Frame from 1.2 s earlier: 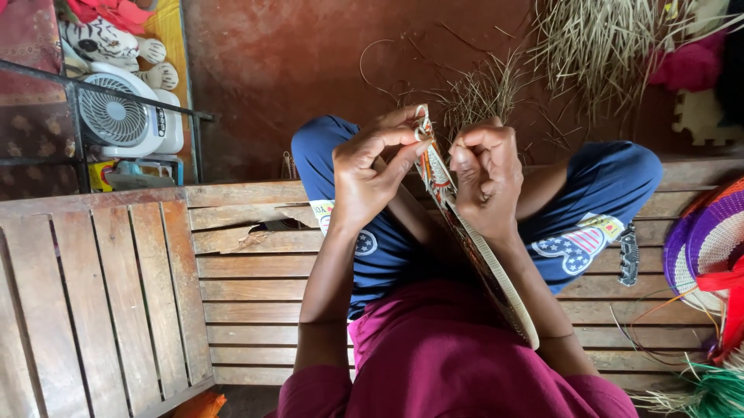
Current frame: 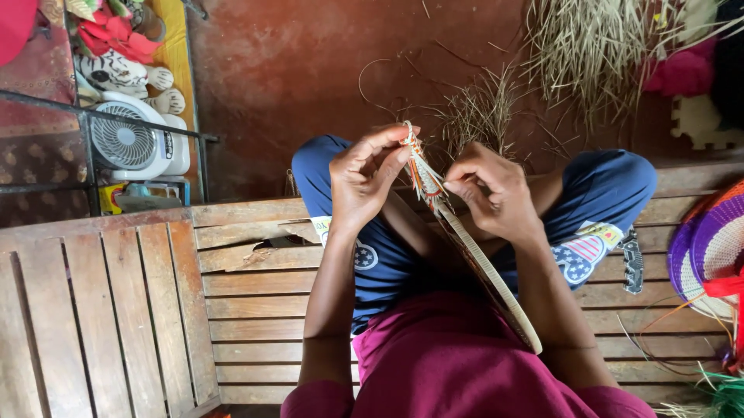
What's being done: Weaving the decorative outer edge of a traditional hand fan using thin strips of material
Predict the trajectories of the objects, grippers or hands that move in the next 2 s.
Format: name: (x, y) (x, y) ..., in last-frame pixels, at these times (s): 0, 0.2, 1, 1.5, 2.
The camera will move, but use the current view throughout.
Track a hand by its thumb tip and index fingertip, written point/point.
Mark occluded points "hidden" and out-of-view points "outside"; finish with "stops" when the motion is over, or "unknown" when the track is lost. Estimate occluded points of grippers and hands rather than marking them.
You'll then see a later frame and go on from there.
woven hand fan: (470, 246) (466, 248) (452, 250) (452, 253) (457, 254)
left hand: (409, 153)/(406, 132) (407, 158)/(401, 133) (393, 155)/(388, 139) (391, 156)/(388, 143) (396, 162)/(394, 149)
right hand: (450, 180)/(445, 183) (461, 159)/(444, 148) (418, 161)/(400, 152) (414, 155)/(401, 158) (417, 165)/(411, 163)

